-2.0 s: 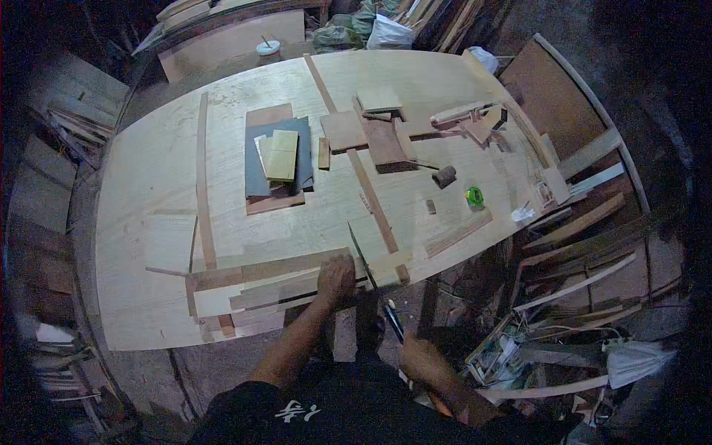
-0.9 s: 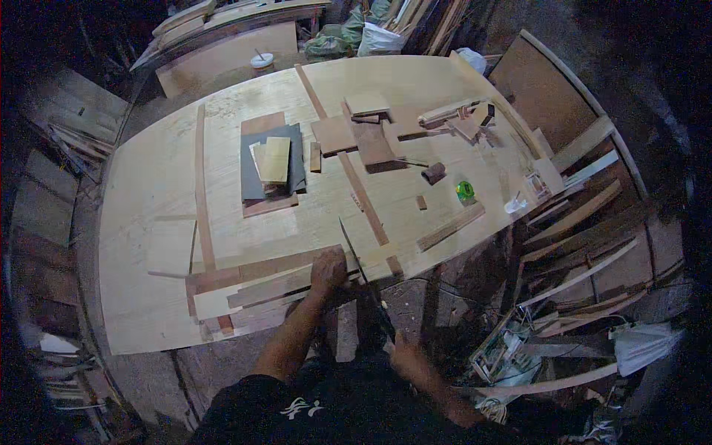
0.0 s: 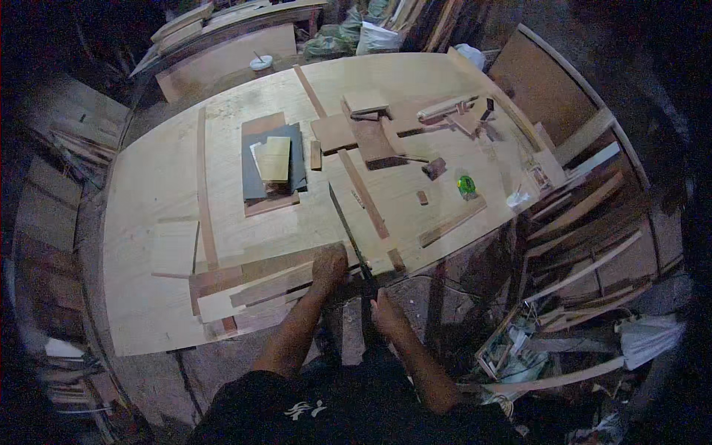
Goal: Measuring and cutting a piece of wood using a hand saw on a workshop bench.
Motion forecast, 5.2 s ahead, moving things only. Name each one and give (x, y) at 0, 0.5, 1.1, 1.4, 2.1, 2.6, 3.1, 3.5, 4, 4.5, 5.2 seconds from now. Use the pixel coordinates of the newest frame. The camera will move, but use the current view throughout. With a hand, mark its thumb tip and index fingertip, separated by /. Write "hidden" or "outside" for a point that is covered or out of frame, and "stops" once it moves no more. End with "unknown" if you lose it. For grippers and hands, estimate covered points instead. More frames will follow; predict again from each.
hand saw with orange handle: (362, 260) (362, 279) (356, 256) (362, 272) (363, 282) (363, 266) (369, 288) (369, 286) (387, 255) (364, 278) (368, 281)
left hand: (344, 264)/(340, 248) (330, 266)/(327, 252) (336, 262)/(334, 251) (340, 263)/(338, 253) (334, 260)/(330, 253) (339, 261)/(336, 251) (333, 260)/(329, 257) stops
right hand: (373, 312)/(382, 301) (374, 325)/(382, 312) (370, 304)/(378, 298) (377, 315)/(386, 307) (381, 326)/(392, 311) (377, 311)/(387, 301) (392, 334)/(400, 326) (390, 332)/(393, 318) (391, 299)/(398, 290) (379, 311)/(386, 307) (384, 315)/(392, 312)

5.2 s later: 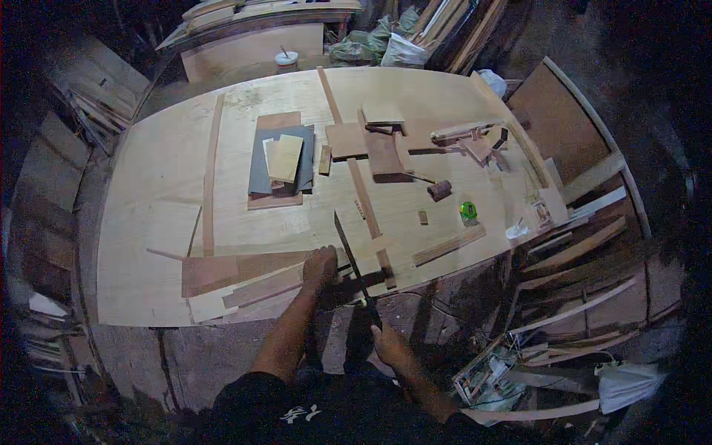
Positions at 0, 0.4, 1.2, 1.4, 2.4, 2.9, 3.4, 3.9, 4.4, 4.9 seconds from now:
hand saw with orange handle: (365, 291) (371, 293) (368, 299) (370, 303) (365, 291) (359, 277) (365, 290) (375, 280) (368, 284) (376, 287)
right hand: (374, 328)/(383, 326) (380, 331)/(389, 328) (382, 337)/(390, 333) (384, 345)/(390, 341) (376, 326)/(382, 318) (367, 312)/(373, 311) (367, 321)/(375, 320) (379, 309)/(386, 310) (376, 316)/(384, 315) (383, 318)/(391, 316)

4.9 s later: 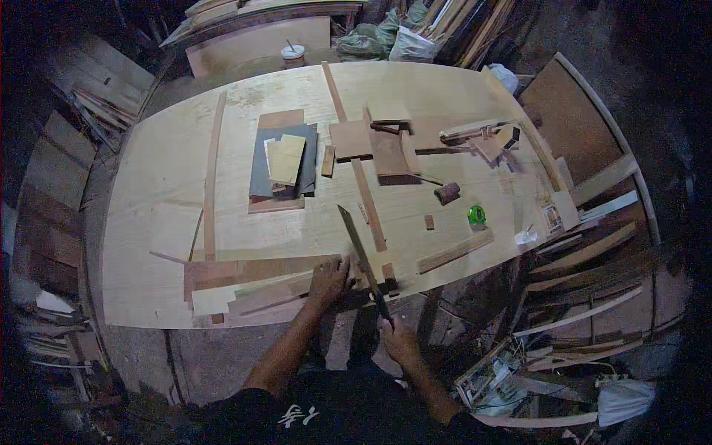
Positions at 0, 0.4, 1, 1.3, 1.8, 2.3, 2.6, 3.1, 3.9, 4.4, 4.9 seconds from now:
hand saw with orange handle: (377, 294) (378, 298) (372, 301) (373, 306) (379, 311) (375, 305) (373, 302) (372, 311) (365, 286) (373, 301) (370, 303)
right hand: (383, 326)/(392, 323) (384, 333)/(397, 323) (379, 346)/(391, 334) (379, 349)/(387, 335) (383, 346)/(391, 345) (380, 342)/(386, 333) (382, 336)/(385, 330) (379, 340)/(382, 335) (368, 325)/(374, 312) (377, 330)/(383, 318) (376, 336)/(383, 332)

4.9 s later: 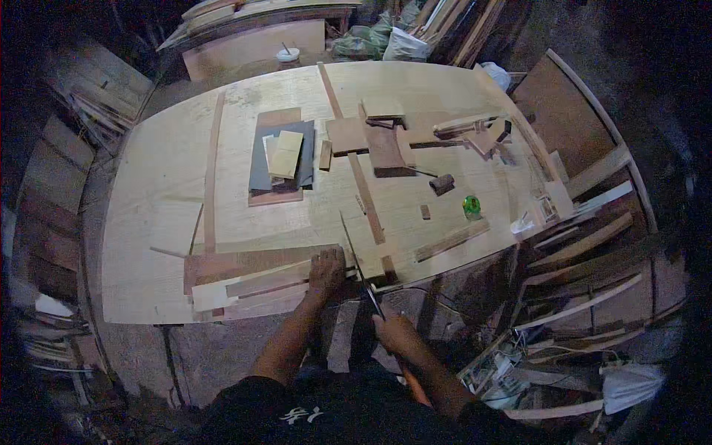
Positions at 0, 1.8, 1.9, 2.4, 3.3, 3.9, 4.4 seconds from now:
hand saw with orange handle: (368, 289) (368, 289) (371, 288) (385, 280) (370, 290) (366, 278) (363, 266)
right hand: (376, 321)/(382, 318) (378, 320)/(382, 320) (381, 321)/(386, 323) (387, 309)/(399, 302) (381, 316)/(384, 320) (373, 302)/(374, 303) (369, 294)/(368, 290)

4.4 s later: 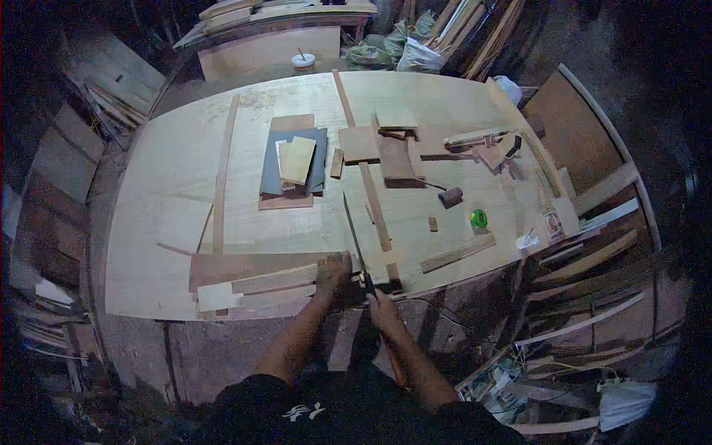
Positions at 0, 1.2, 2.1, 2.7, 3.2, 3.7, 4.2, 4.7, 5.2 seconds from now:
hand saw with orange handle: (366, 274) (363, 274) (366, 280) (363, 289) (361, 268) (360, 274) (367, 295) (370, 297) (367, 285)
right hand: (372, 302)/(370, 298) (367, 300)/(368, 298) (372, 309)/(375, 308) (369, 313)/(372, 310) (365, 294)/(367, 290) (366, 299)/(370, 296) (373, 320)/(378, 317) (374, 319)/(375, 317) (372, 310)/(373, 307)

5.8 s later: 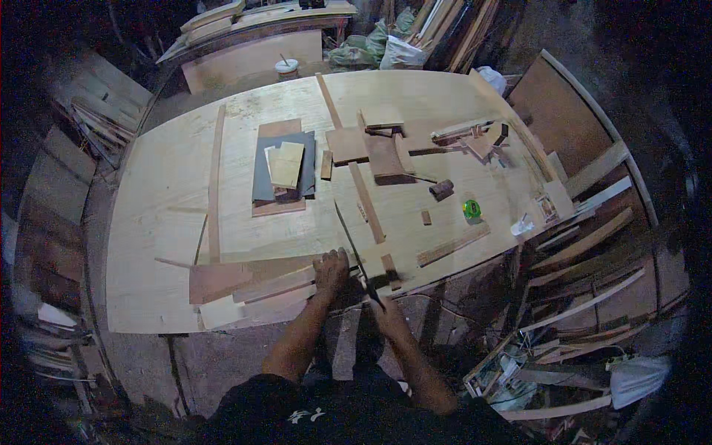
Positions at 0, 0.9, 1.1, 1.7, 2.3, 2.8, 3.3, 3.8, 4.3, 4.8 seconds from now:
hand saw with orange handle: (366, 280) (372, 294) (367, 264) (375, 295) (370, 266) (370, 285) (372, 272) (391, 256) (389, 284) (391, 286)
left hand: (345, 263)/(340, 253) (343, 264)/(339, 251) (348, 264)/(341, 249) (344, 265)/(338, 250) (346, 264)/(340, 251) (346, 267)/(339, 250) (348, 264)/(347, 252) (353, 271)/(340, 250) stops
right hand: (375, 301)/(374, 299) (379, 318)/(381, 318) (373, 287)/(374, 290) (383, 315)/(383, 314) (373, 291)/(377, 287) (381, 307)/(382, 302) (375, 288)/(377, 291) (387, 276)/(399, 273) (385, 312)/(398, 291) (389, 319)/(402, 298)

